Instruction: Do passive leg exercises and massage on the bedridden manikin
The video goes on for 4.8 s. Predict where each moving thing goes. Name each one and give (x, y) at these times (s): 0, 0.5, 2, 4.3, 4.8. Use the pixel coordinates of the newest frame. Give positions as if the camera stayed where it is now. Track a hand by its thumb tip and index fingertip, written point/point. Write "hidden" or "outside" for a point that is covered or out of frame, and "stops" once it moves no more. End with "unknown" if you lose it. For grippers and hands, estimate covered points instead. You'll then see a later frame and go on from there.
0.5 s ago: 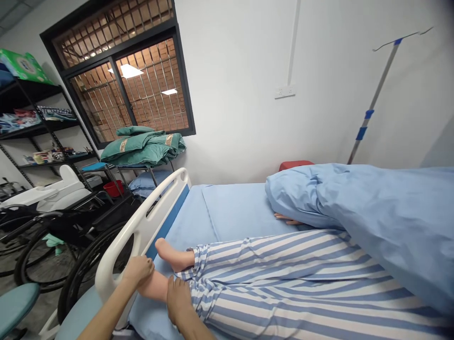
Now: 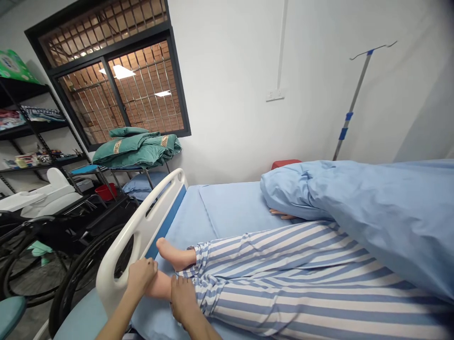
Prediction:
left hand: (154, 262)/(152, 265) (148, 265)/(148, 269) (148, 267)/(148, 267) (146, 267)/(147, 270) (155, 261)/(153, 265)
right hand: (174, 308)/(174, 276) (172, 307)/(173, 278) (173, 304)/(174, 284) stops

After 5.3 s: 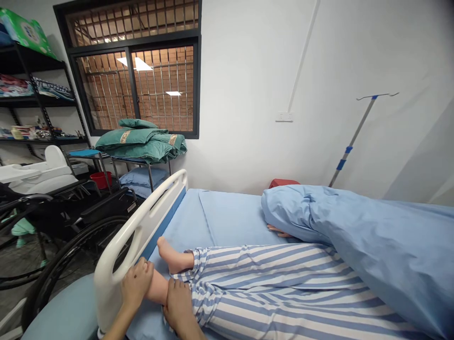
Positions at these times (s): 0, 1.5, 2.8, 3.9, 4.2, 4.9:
manikin's right foot: (172, 258) (167, 253) (166, 250) stops
left hand: (148, 264)/(147, 269) (170, 253)/(171, 258) (148, 271)/(150, 267) (148, 272)/(152, 269) (148, 271)/(151, 267) (148, 272)/(150, 265)
right hand: (167, 306)/(169, 287) (172, 267)/(174, 254) (170, 271)/(173, 254) (166, 275)/(172, 253) stops

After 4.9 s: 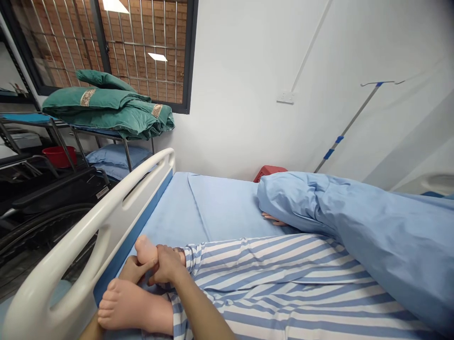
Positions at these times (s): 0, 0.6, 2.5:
manikin's right foot: (148, 253) (148, 253) (156, 262)
left hand: (117, 296)/(121, 282) (113, 294)/(119, 294) (121, 285)/(121, 295)
right hand: (148, 287)/(156, 255) (149, 286)/(156, 255) outside/(143, 302)

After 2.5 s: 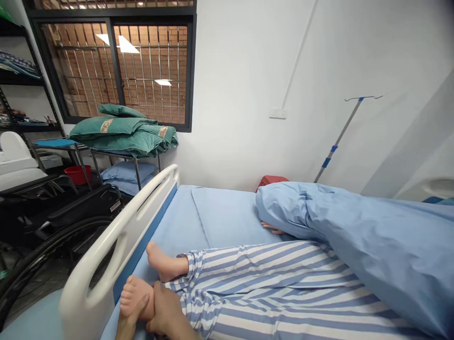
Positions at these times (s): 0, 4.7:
left hand: (136, 281)/(136, 288) (138, 295)/(136, 293)

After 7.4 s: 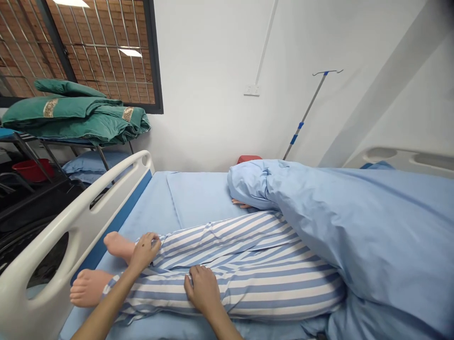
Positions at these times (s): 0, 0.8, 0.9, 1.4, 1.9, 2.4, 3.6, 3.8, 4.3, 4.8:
left hand: (158, 240)/(159, 240) (162, 234)/(162, 236) (161, 235)/(162, 236) (164, 225)/(164, 231) (167, 223)/(169, 230) (172, 223)/(171, 231) (190, 215)/(190, 222) (198, 213)/(200, 220) (201, 215)/(202, 223) (211, 209)/(213, 216)
right hand: (190, 276)/(190, 276) (168, 240)/(169, 248) (159, 232)/(161, 239) (167, 221)/(166, 232) (170, 218)/(168, 229) (183, 216)/(183, 228) (201, 210)/(202, 221) (204, 208)/(205, 218) (210, 210)/(210, 220) (219, 206)/(219, 216)

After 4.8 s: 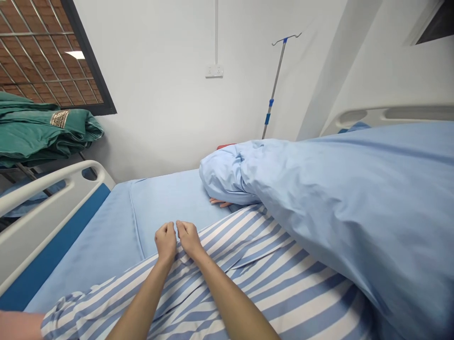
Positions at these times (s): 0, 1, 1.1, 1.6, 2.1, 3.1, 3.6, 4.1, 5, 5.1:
left hand: (170, 227)/(172, 237) (184, 222)/(185, 233) (190, 218)/(194, 227) (196, 221)/(201, 229) (208, 211)/(210, 219) (231, 200)/(235, 207) (235, 198)/(240, 206) (233, 202)/(238, 211) (99, 271)/(98, 286) (98, 272)/(99, 285)
right hand: (178, 221)/(179, 236) (195, 213)/(196, 227) (198, 210)/(199, 224) (200, 211)/(203, 223) (216, 204)/(216, 217) (238, 194)/(230, 203) (243, 193)/(237, 202) (244, 194)/(237, 200) (204, 208)/(204, 216) (157, 227)/(161, 241)

